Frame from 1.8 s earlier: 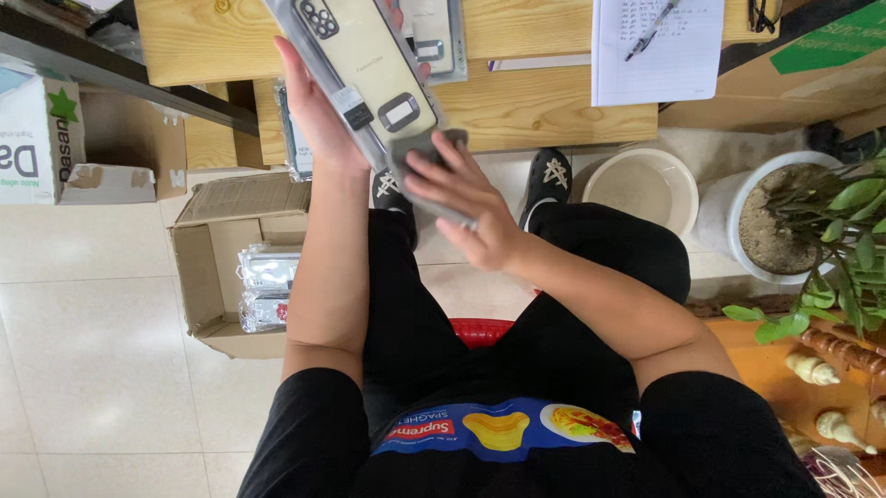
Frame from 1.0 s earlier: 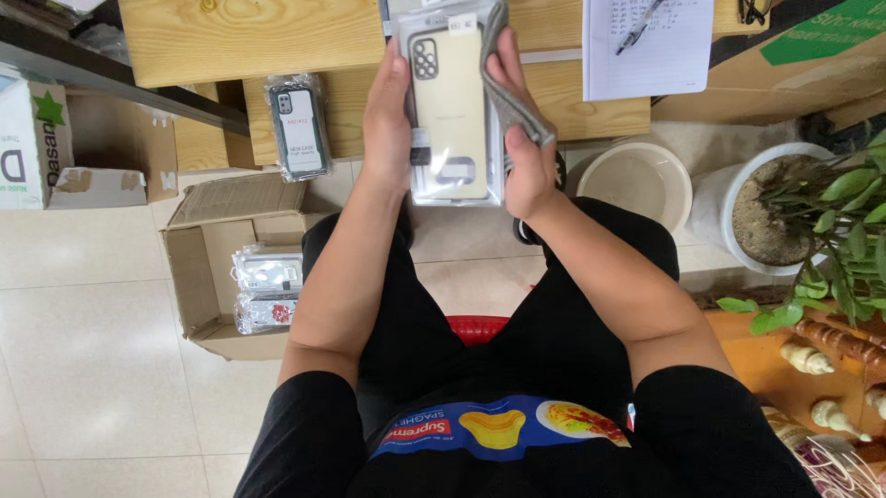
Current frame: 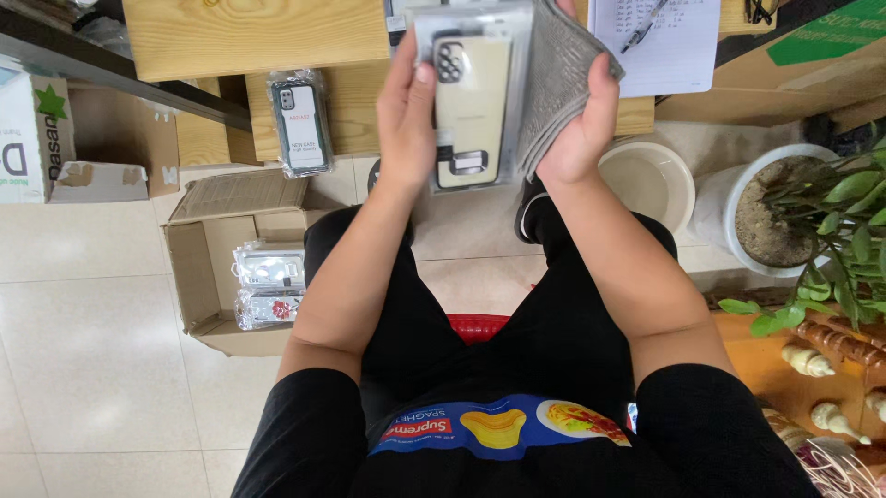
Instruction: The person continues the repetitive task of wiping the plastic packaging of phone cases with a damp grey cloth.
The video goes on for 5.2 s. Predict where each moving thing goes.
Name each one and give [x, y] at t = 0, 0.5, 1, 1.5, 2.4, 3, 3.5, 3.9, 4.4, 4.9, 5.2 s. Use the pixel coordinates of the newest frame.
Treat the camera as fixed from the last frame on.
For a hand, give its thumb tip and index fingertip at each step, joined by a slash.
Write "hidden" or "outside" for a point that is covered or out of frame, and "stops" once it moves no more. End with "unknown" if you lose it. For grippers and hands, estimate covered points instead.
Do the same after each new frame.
phone case in clear and white IRIS package: [471, 97] [416, 73] [391, 56] [441, 78] [469, 98] [365, 46] [475, 91] [451, 87] [382, 68] [455, 90] [454, 100]
grey cloth: [556, 80] [493, 116] [477, 141] [545, 70] [478, 94] [423, 152] [513, 77] [468, 90] [428, 160] [511, 76] [465, 79]
left hand: [423, 73]/[429, 29] [361, 57]/[363, 14] [306, 41]/[408, 4] [382, 67]/[468, 47] [422, 74]/[481, 60] [300, 38]/[384, 4] [495, 101]/[463, 29] [433, 64]/[438, 20] [337, 26]/[373, 33] [473, 87]/[428, 38] [458, 107]/[432, 45]
right hand: [602, 68]/[558, 12] [483, 120]/[479, 65] [477, 138]/[460, 95] [532, 104]/[523, 34] [440, 169]/[425, 95] [430, 197]/[401, 158] [526, 102]/[507, 36] [471, 145]/[447, 98] [437, 203]/[409, 179] [525, 98]/[485, 46] [479, 140]/[450, 84]

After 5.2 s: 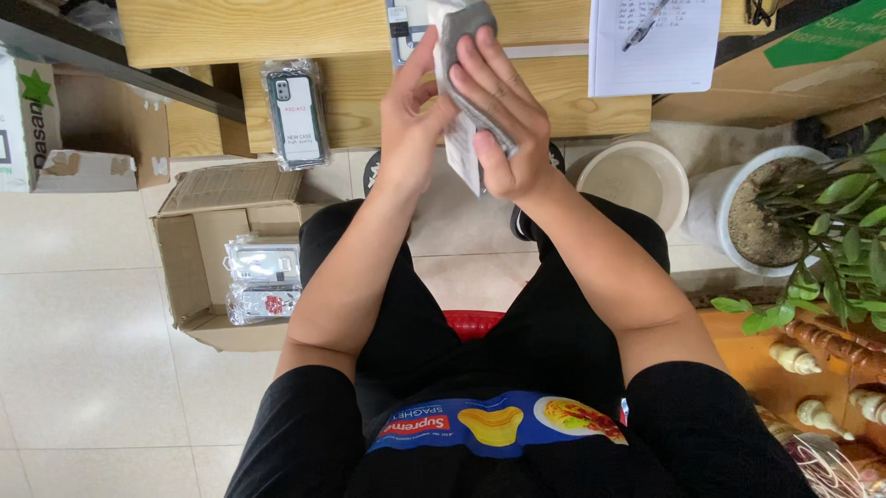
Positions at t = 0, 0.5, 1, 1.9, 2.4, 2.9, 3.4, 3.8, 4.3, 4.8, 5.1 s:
phone case in clear and white IRIS package: [457, 94] [383, 60] [346, 59] [485, 130] [478, 114] [483, 129] [484, 121] [470, 118] [349, 42] [356, 59] [409, 79]
grey cloth: [471, 72] [420, 139] [472, 166] [511, 67] [548, 75] [513, 78] [551, 71] [487, 87] [422, 146] [458, 168] [511, 114]
left hand: [461, 100]/[435, 37] [345, 35]/[385, 36] [268, 27]/[347, 29] [455, 94]/[504, 73] [430, 73]/[490, 63] [459, 104]/[504, 80] [447, 84]/[516, 96] [430, 72]/[494, 58] [262, 41]/[337, 1] [298, 103]/[317, 25] [362, 141]/[382, 54]
right hand: [484, 135]/[455, 77] [435, 197]/[398, 171] [511, 151]/[489, 148] [470, 133]/[471, 56] [561, 87]/[540, 25] [476, 146]/[475, 62] [592, 65]/[561, 14] [445, 167]/[446, 79] [434, 194]/[404, 159] [508, 138]/[476, 115] [543, 87]/[505, 51]

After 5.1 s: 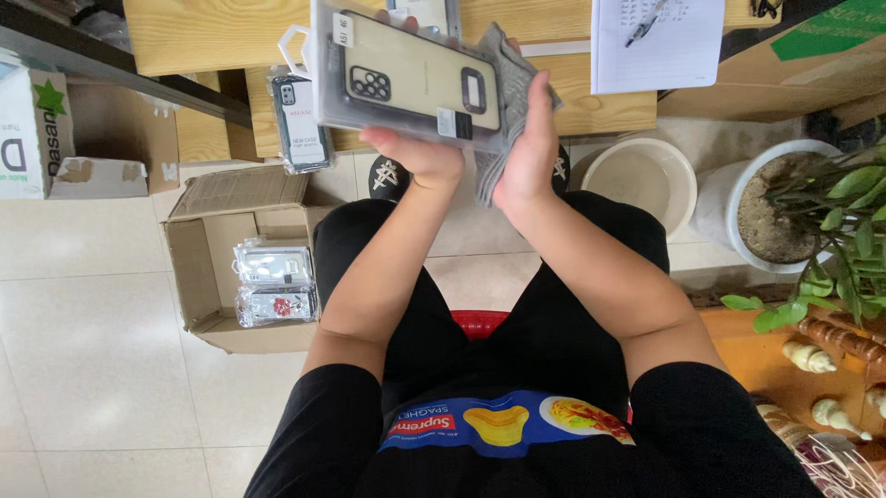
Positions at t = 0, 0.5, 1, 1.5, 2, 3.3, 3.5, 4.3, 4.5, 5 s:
phone case in clear and white IRIS package: [411, 79] [399, 65] [391, 47] [399, 61] [406, 51] [473, 103] [442, 71] [464, 98] [468, 98] [363, 54]
grey cloth: [512, 111] [504, 144] [503, 94] [485, 67] [503, 110] [486, 71] [446, 110] [542, 63] [495, 55] [467, 131]
left hand: [365, 141]/[384, 55] [341, 115]/[368, 29] [318, 72]/[362, 17] [335, 79]/[408, 23] [327, 41]/outside [428, 48]/[474, 36] [370, 24]/[454, 14] [412, 39]/[477, 23] [406, 43]/[476, 27] [263, 23]/outside
right hand: [544, 83]/[505, 49] [535, 109]/[504, 66] [510, 154]/[492, 83] [476, 119]/[480, 58] [525, 64]/[516, 68] [447, 147]/[441, 70] [421, 189]/[401, 126] [555, 80]/[533, 24] [501, 106]/[492, 43] [491, 138]/[454, 113]

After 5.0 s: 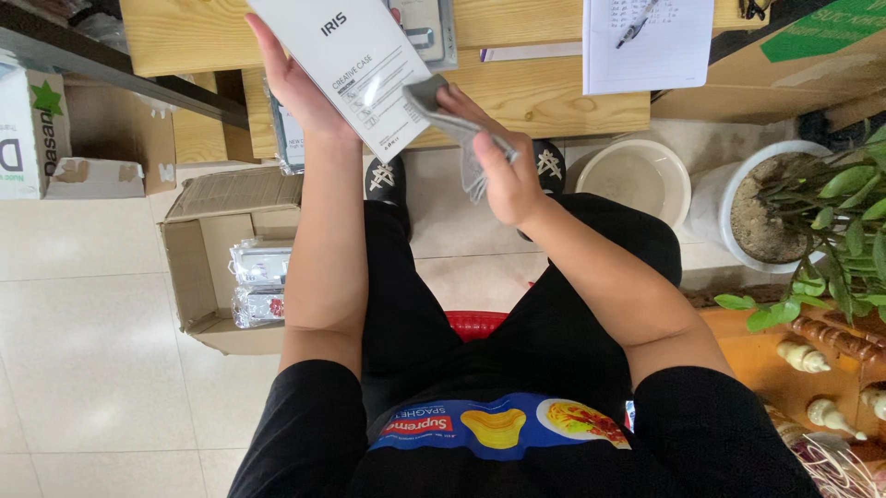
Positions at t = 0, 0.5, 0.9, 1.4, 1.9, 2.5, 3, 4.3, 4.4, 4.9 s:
phone case in clear and white IRIS package: [353, 55] [474, 128] [451, 118] [364, 72] [334, 68] [472, 92] [465, 68] [398, 74] [367, 61] [364, 59]
grey cloth: [457, 131] [471, 60] [444, 100] [396, 172] [464, 163] [498, 95] [497, 106] [458, 85] [451, 104] [443, 123]
left hand: [253, 25]/outside [444, 64]/[493, 54] [397, 54]/[448, 27] [280, 22]/[381, 3] [247, 18]/outside [478, 139]/[466, 30] [502, 139]/[450, 18] [312, 35]/outside [281, 32]/outside [271, 79]/[313, 27]
right hand: [479, 138]/[443, 114] [471, 135]/[452, 51] [430, 182]/[406, 111] [407, 259]/[363, 207] [501, 141]/[480, 154] [512, 119]/[482, 40] [518, 106]/[474, 77] [468, 116]/[448, 74] [466, 123]/[437, 94] [467, 164]/[440, 109]

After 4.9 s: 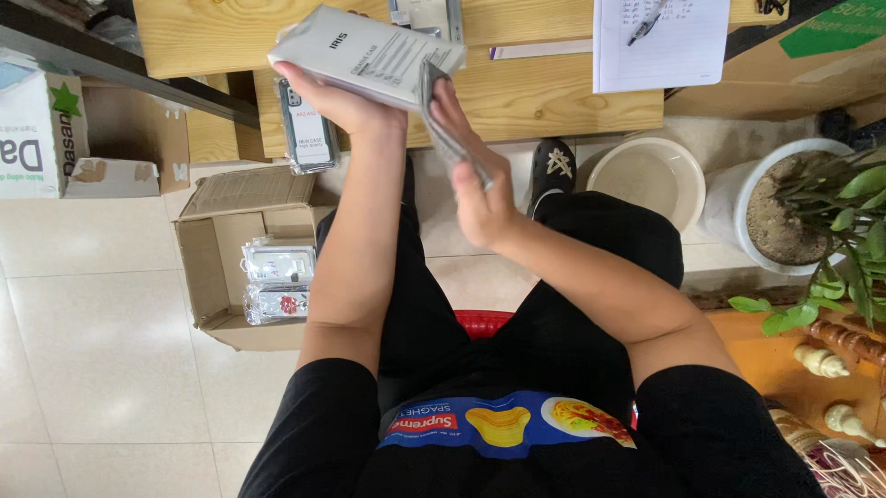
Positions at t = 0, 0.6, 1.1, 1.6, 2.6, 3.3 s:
phone case in clear and white IRIS package: [368, 58] [355, 53] [418, 79] [416, 74] [449, 61] [481, 89]
grey cloth: [446, 122] [457, 152] [497, 103] [436, 130] [498, 118] [520, 71]
left hand: [276, 79]/[317, 27] [287, 98]/[291, 33] [352, 115]/[367, 38] [341, 42]/[425, 17] [494, 127]/[428, 5] [511, 148]/[460, 35]
right hand: [470, 164]/[443, 107] [484, 153]/[463, 105] [510, 71]/[484, 68] [422, 203]/[394, 142] [532, 119]/[489, 94] [530, 85]/[491, 44]

